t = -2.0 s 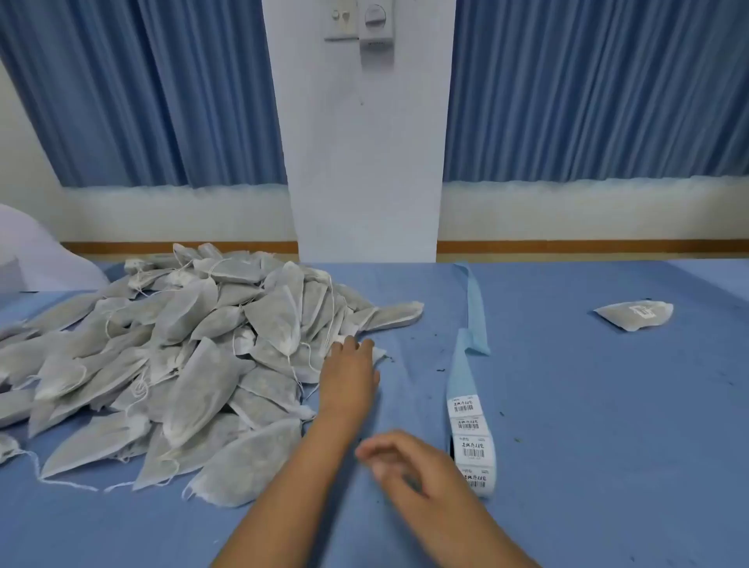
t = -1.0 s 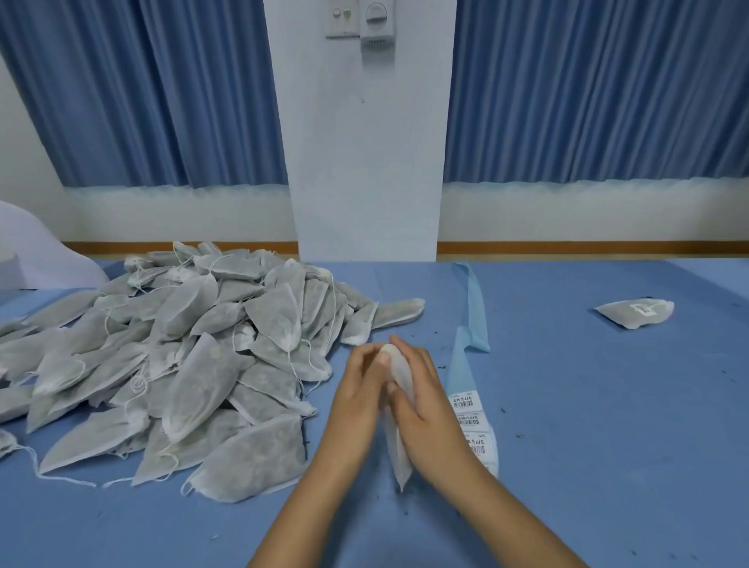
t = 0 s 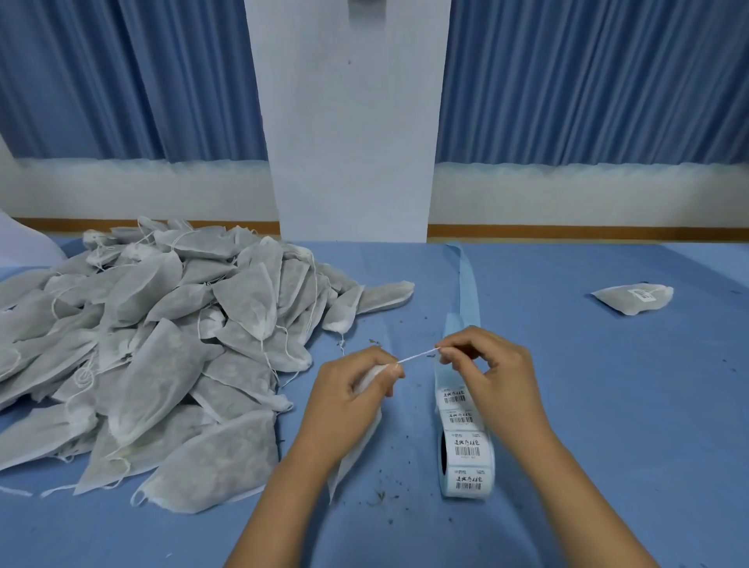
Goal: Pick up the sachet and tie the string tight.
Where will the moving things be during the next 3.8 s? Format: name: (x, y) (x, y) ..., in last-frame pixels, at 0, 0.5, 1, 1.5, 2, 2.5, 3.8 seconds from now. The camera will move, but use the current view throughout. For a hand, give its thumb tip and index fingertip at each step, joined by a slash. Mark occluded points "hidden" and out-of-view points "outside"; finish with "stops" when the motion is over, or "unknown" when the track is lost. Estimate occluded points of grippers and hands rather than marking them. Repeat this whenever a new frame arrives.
white drawstring sachet: (359, 431) (356, 423) (372, 455) (377, 432) (385, 458) (381, 442) (380, 462)
left hand: (402, 363)/(402, 382) (353, 342)/(376, 330) (428, 398)/(432, 404) (398, 363)/(405, 365) (426, 392)/(423, 394) (401, 366)/(405, 370) (407, 370)/(420, 371)
right hand: (443, 349)/(440, 355) (416, 375)/(412, 378) (439, 351)/(435, 352) (417, 379)/(413, 382) (433, 359)/(429, 358) (401, 381)/(403, 374) (438, 351)/(434, 363)

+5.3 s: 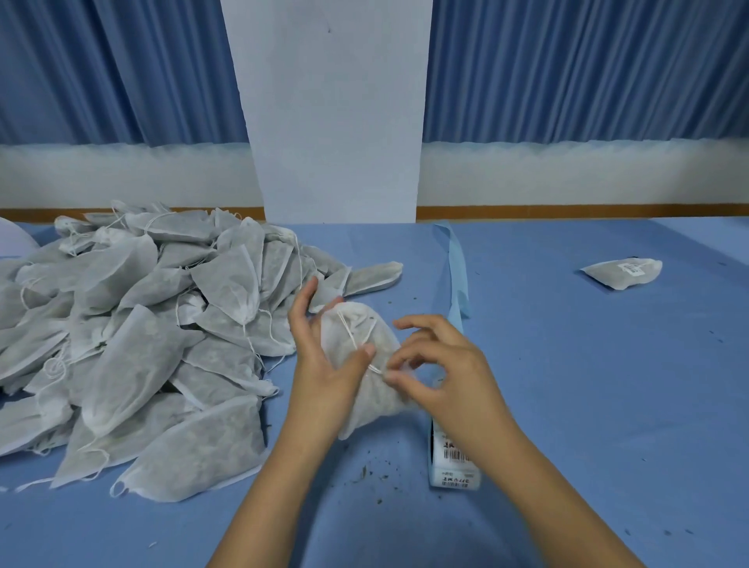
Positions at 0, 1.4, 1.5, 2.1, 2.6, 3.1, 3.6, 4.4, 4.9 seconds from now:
white drawstring sachet: (365, 369) (404, 371) (403, 371) (407, 373) (410, 373) (405, 370) (405, 366) (399, 368) (377, 387)
roll of barcode labels with blue backing: (452, 454) (445, 437) (444, 437) (443, 437) (442, 437) (437, 435) (435, 436) stops
white barcode label: hidden (429, 387) (428, 387) (425, 390) (425, 390) (426, 389) (431, 382) (429, 376) (398, 353)
left hand: (373, 345)/(328, 278) (434, 389)/(432, 378) (433, 390)/(434, 383) (429, 388)/(438, 385) (436, 386)/(445, 381) (427, 382)/(428, 374) (420, 375)/(424, 365) (424, 378)/(423, 366) (380, 350)/(394, 347)
right hand: (385, 373)/(391, 371) (439, 384)/(423, 390) (438, 385)/(424, 392) (435, 388)/(426, 389) (437, 383)/(424, 387) (435, 380)/(426, 382) (430, 381)/(422, 382) (438, 374)/(439, 380) (424, 387)/(429, 386)

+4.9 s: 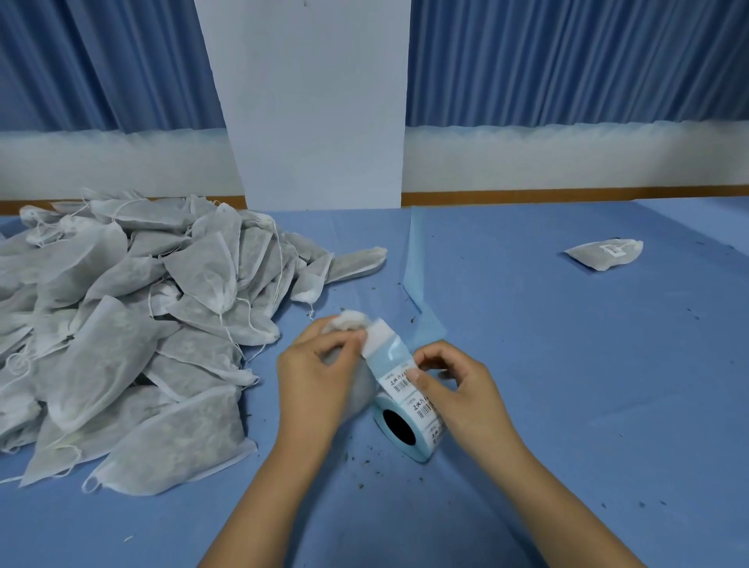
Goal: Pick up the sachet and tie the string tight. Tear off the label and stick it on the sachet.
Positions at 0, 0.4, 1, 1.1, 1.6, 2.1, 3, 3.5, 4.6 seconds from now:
white drawstring sachet: (356, 372) (333, 356) (371, 358) (374, 357) (339, 342) (397, 381) (406, 375) (440, 338) (609, 298)
roll of barcode labels with blue backing: (410, 419) (415, 406) (416, 395) stops
white barcode label: (377, 337) (339, 313) (404, 350) (402, 353) (413, 346) (394, 353) (405, 358) (442, 327) (622, 295)
white barcode label: (398, 382) (410, 366) (421, 362) stops
left hand: (359, 336)/(372, 332) (322, 311)/(333, 315) (393, 343)/(400, 338) (396, 350)/(404, 338) (328, 317)/(331, 279) (412, 386)/(423, 319) (415, 362)/(398, 286) (448, 320)/(444, 331) (346, 293)/(348, 290)
right hand: (405, 372)/(409, 370) (401, 383)/(412, 365) (408, 354)/(411, 335) (412, 350)/(411, 347) (426, 349)/(429, 345) (409, 356)/(405, 353) (415, 349)/(420, 339) (452, 329)/(453, 327) (450, 338)/(436, 333)

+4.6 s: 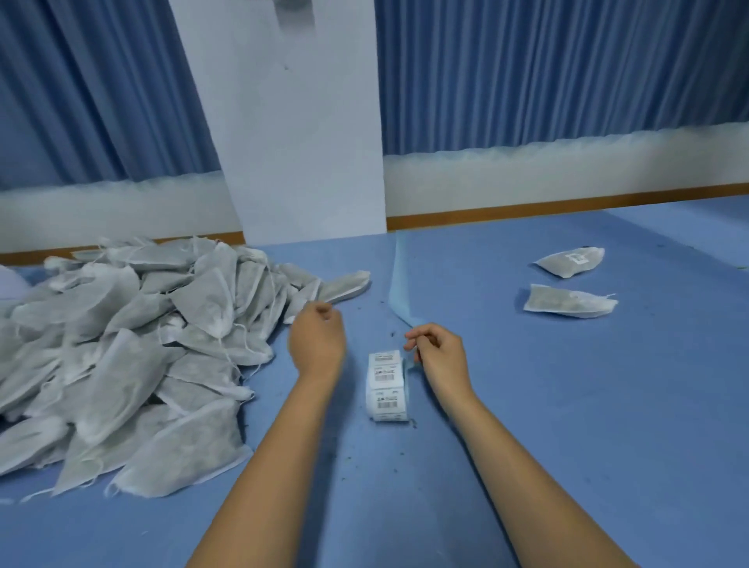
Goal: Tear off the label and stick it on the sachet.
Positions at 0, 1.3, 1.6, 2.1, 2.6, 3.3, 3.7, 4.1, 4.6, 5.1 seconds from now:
white drawstring sachet: (302, 300) (360, 316) (331, 312) (297, 365) (320, 373) (352, 383) (352, 383) (350, 381) (351, 380) (347, 387)
left hand: (326, 313)/(329, 311) (373, 322)/(384, 328) (342, 315)/(349, 317) (363, 339)/(369, 338) (352, 345)/(359, 354) (376, 360)/(377, 358) (373, 353)/(375, 355) (368, 341)/(370, 342) (364, 335)/(366, 339) (373, 340)/(377, 350)
right hand: (422, 347)/(406, 342) (376, 333)/(386, 321) (386, 330)/(385, 332) (382, 327)/(381, 330) (405, 318)/(404, 320) (384, 331)/(377, 339) (388, 328)/(388, 333) (377, 338)/(376, 340) (366, 339)/(369, 343) (379, 334)/(377, 337)

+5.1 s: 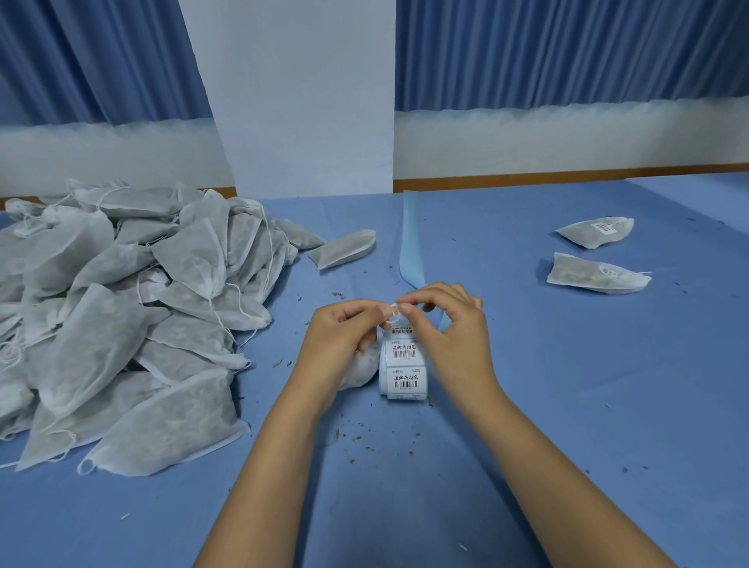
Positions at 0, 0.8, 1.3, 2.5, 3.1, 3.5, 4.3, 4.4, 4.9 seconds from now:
white drawstring sachet: (362, 361) (359, 365) (353, 362) (335, 312) (300, 281) (381, 294) (373, 283) (375, 284) (363, 274)
white barcode label: (400, 330) (400, 330) (400, 330) (400, 330) (400, 330) (397, 342) (389, 314) stops
left hand: (392, 308)/(396, 320) (395, 308)/(403, 314) (378, 302)/(387, 306) (288, 263)/(304, 248) (319, 283)/(275, 248) (406, 328)/(402, 323) (384, 321)/(386, 314) (394, 328)/(392, 313) (375, 310)/(378, 300)
right hand: (399, 302)/(397, 305) (406, 302)/(403, 314) (420, 294)/(415, 299) (367, 331)/(367, 336) (431, 307)/(435, 321) (401, 327)/(396, 334) (401, 320)/(392, 322) stops

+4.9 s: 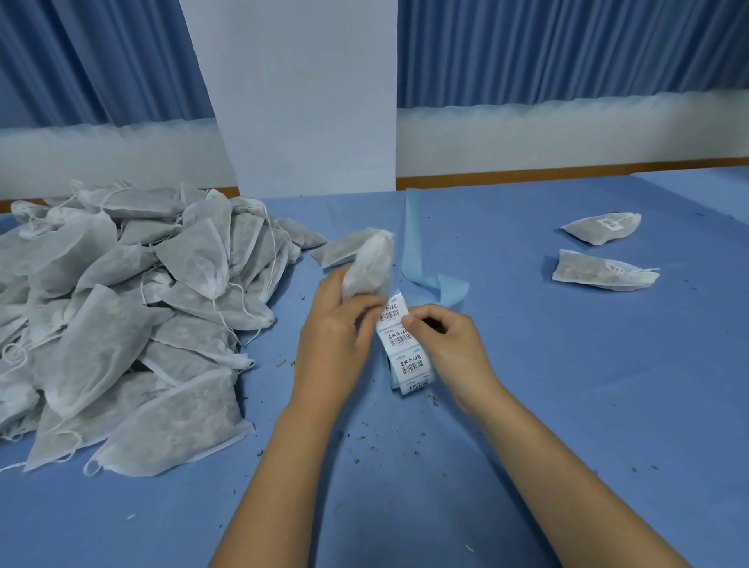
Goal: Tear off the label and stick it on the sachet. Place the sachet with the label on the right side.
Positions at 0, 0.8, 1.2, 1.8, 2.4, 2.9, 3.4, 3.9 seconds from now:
white drawstring sachet: (366, 273) (383, 291) (373, 287) (374, 274) (312, 256) (375, 272) (390, 276) (391, 284)
white barcode label: (391, 312) (396, 320) (394, 319) (399, 309) (430, 284) (402, 304) (402, 308) (396, 306)
left hand: (378, 309)/(382, 298) (398, 322)/(398, 310) (383, 316)/(389, 315) (375, 295)/(374, 295) (322, 278)/(323, 254) (391, 309)/(393, 273) (389, 304)/(398, 272) (405, 300)/(397, 260)
right hand: (404, 318)/(397, 322) (404, 319)/(395, 323) (401, 320)/(396, 325) (401, 305)/(398, 318) (442, 291)/(441, 301) (408, 303)/(410, 314) (396, 309)/(413, 312) (400, 303)/(402, 300)

